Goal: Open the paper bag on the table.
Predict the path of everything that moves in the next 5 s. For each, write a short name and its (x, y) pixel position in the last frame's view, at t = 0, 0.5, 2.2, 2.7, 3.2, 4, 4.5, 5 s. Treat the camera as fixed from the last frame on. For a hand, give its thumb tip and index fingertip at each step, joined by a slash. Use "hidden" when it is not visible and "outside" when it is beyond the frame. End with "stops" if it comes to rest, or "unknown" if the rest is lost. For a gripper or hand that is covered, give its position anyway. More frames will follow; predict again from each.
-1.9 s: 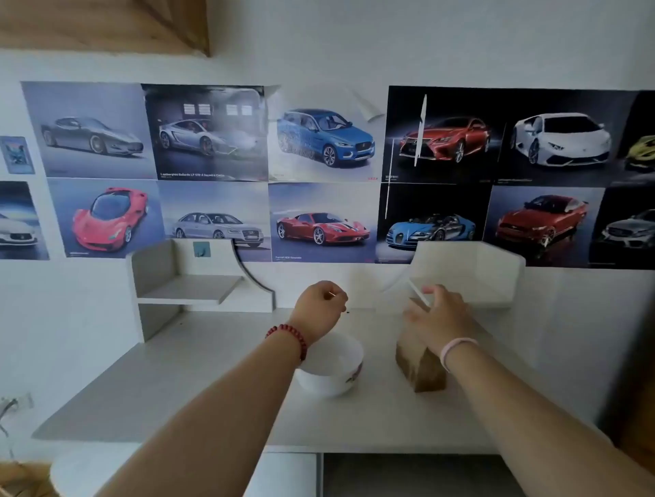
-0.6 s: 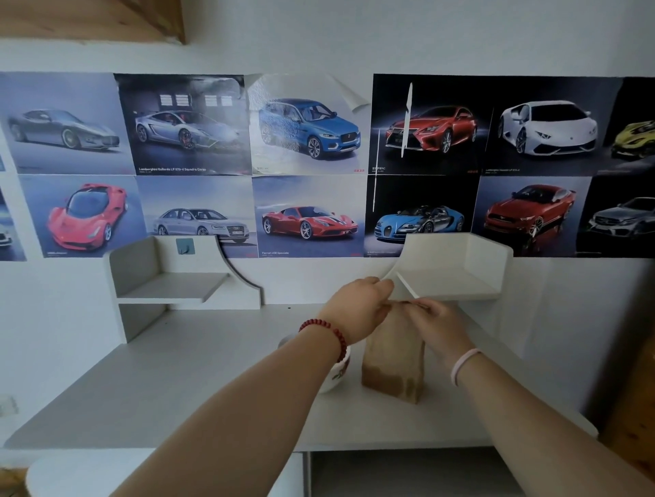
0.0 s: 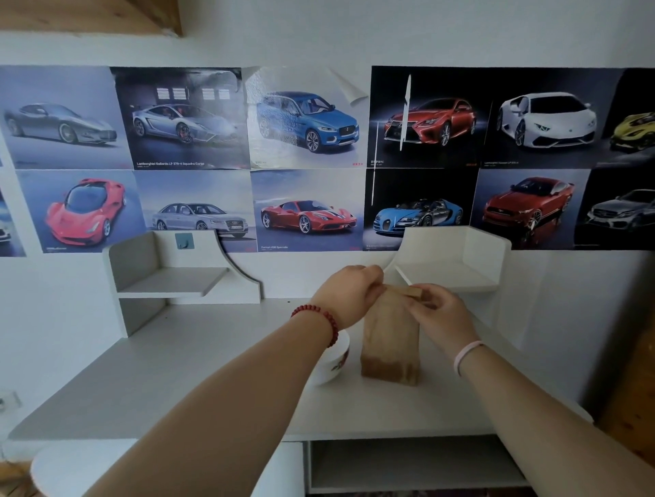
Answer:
left hand: (382, 280)/(377, 281) (378, 274)/(379, 282) (397, 280)/(381, 293) unknown
right hand: (404, 296)/(406, 287) (406, 278)/(405, 296) (414, 269)/(406, 283) (428, 291)/(413, 301) (427, 296)/(405, 299) (380, 355)/(393, 333) stops

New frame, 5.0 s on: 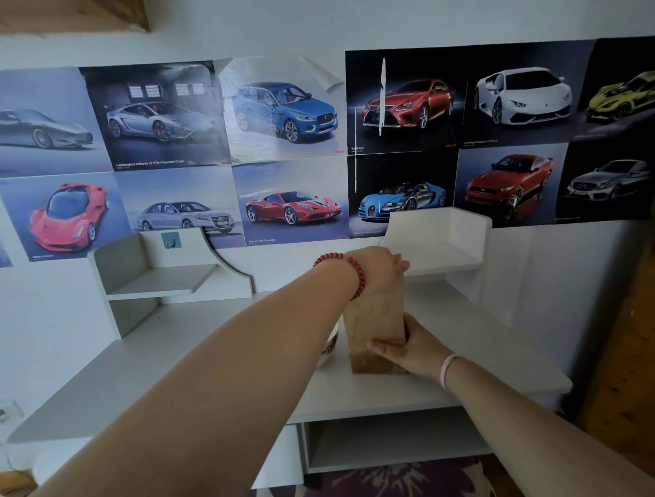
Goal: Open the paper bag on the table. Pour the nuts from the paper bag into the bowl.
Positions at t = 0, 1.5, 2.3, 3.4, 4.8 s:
brown paper bag: (376, 323) (378, 296) (367, 306) (358, 300) (358, 290)
white bowl with floral pattern: (329, 342) (329, 342) (329, 342) (292, 343) (299, 340)
left hand: (402, 260)/(384, 273) (394, 220)/(379, 239) (325, 254)/(329, 258) (269, 325)/(281, 322) (325, 363)/(291, 319)
right hand: (364, 340)/(380, 316) (427, 295)/(406, 303) (426, 286)/(409, 291) (402, 267)/(398, 268) (394, 246)/(394, 244)

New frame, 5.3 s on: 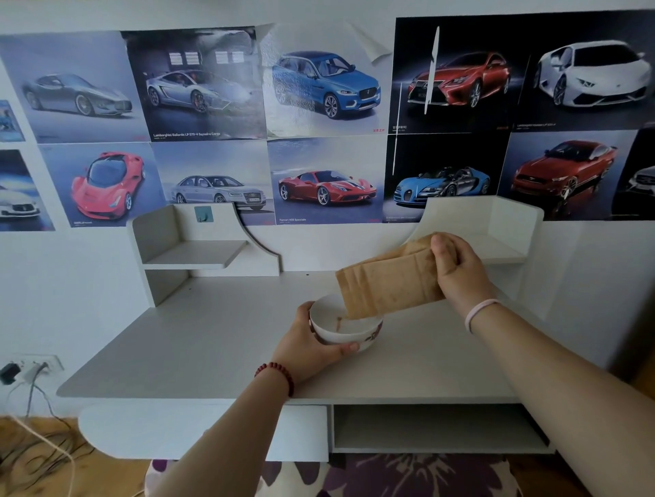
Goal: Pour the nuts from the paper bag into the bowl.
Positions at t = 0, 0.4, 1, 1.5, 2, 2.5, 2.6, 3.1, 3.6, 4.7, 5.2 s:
brown paper bag: (394, 279) (395, 279) (394, 278) (394, 278) (391, 279) (396, 278) (399, 277) (407, 273) (405, 274) (385, 275) (400, 273)
right hand: (436, 236)/(435, 234) (437, 234)/(436, 232) (432, 232)/(432, 227) (430, 231)/(432, 225) (425, 234)/(428, 225) (437, 235)/(437, 230) (440, 235)/(442, 230) (447, 229)/(446, 224) (443, 227)/(442, 221) (426, 230)/(427, 225) (436, 228)/(437, 221)

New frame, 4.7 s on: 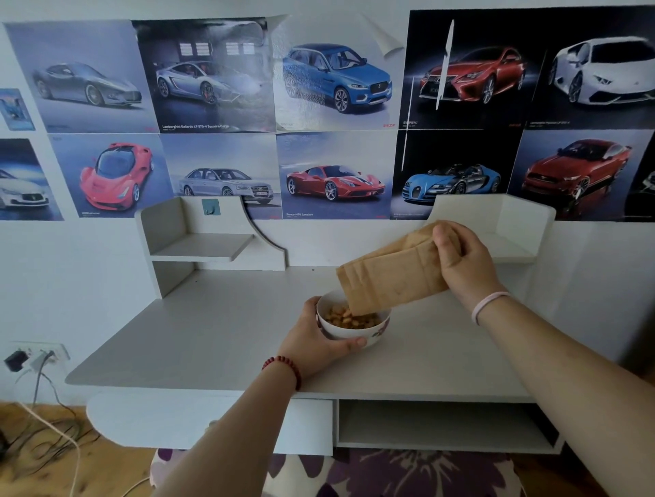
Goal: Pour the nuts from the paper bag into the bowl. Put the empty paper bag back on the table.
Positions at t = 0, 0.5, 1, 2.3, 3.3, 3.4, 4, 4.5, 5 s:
brown paper bag: (394, 272) (409, 270) (399, 270) (366, 272) (406, 253) (418, 257) (418, 247) (405, 273) (402, 276)
left hand: (366, 342)/(332, 297) (366, 342)/(332, 297) (366, 342)/(331, 297) (368, 340)/(332, 295) (366, 343)/(333, 298) (366, 342)/(332, 298) (365, 343)/(333, 298) (367, 343)/(332, 298) (361, 333)/(318, 291)
right hand: (437, 226)/(437, 222) (448, 224)/(448, 218) (436, 220)/(435, 215) (345, 224)/(355, 204) (451, 205)/(451, 231) (476, 225)/(472, 257) (452, 266)/(442, 270) (390, 313)/(426, 316) (388, 314)/(426, 316)

